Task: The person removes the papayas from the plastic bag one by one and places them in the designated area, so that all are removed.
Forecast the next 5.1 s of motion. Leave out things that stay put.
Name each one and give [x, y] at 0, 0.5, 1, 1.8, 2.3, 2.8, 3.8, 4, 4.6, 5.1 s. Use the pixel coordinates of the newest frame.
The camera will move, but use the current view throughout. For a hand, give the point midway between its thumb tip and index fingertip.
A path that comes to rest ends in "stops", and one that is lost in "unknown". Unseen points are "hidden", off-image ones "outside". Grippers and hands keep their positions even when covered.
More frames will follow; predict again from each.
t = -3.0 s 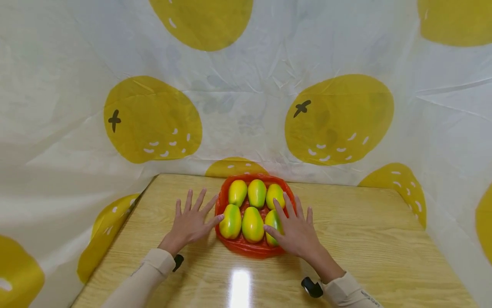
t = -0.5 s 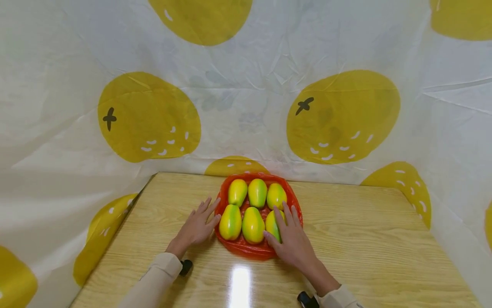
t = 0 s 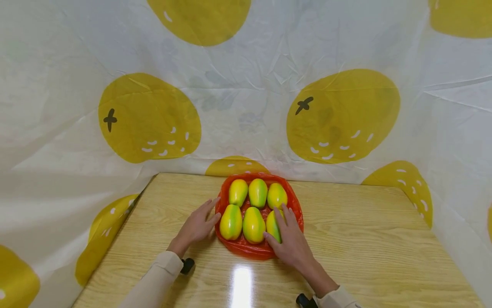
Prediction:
yellow-green papaya: [277, 227] [277, 227] [277, 227] [276, 225] [276, 225] [278, 222] [292, 219] [297, 219] [311, 218] [321, 217]
right hand: [274, 221] [275, 222] [276, 222] [276, 225] [277, 225] [281, 222] [295, 220] [300, 219] [316, 219] [325, 219]

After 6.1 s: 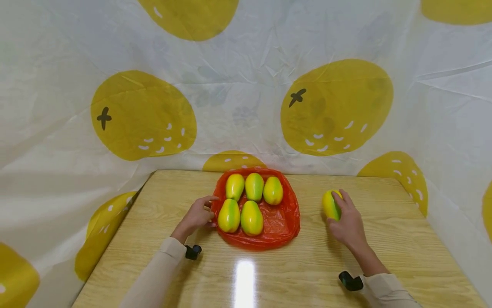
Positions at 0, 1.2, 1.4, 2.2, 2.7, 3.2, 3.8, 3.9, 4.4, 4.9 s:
yellow-green papaya: [333, 205] [349, 200] [352, 198] [361, 194] [364, 192] [370, 191] [375, 188] [375, 188] [376, 187] [380, 186]
right hand: [337, 207] [354, 201] [358, 199] [367, 196] [371, 192] [376, 190] [380, 187] [381, 187] [382, 186] [385, 184]

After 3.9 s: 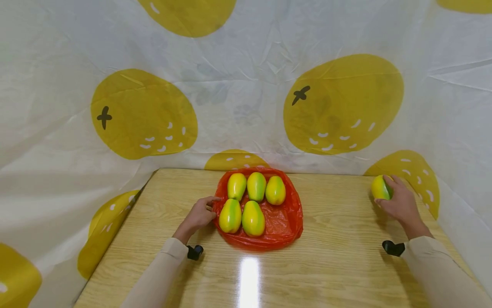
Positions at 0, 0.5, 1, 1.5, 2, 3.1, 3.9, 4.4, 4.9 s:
yellow-green papaya: [382, 189] [384, 188] [387, 187] stops
right hand: [388, 187] [389, 186] [393, 185] [395, 184] [395, 184] [400, 186] [399, 188] stops

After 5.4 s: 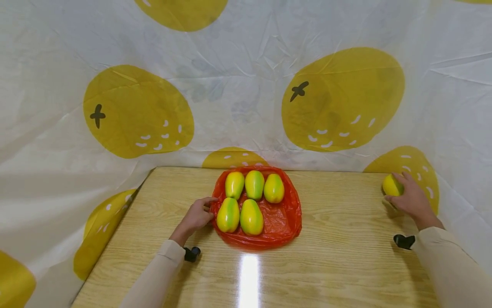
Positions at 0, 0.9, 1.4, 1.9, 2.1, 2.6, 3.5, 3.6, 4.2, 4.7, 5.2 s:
right hand: [397, 184] [398, 182] [392, 178] [376, 182] [369, 184] [352, 190] [335, 204] [331, 206] [313, 208] [300, 211] [282, 215]

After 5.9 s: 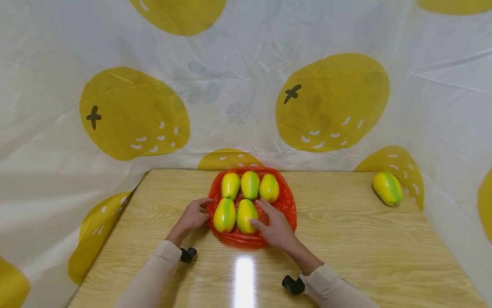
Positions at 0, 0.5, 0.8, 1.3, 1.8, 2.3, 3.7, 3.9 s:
yellow-green papaya: [248, 216] [248, 216] [247, 216] [247, 216] [250, 215] [258, 214] [282, 209] [286, 209]
right hand: [258, 211] [247, 212] [245, 213] [247, 213] [249, 213] [257, 212] [283, 208] [287, 207]

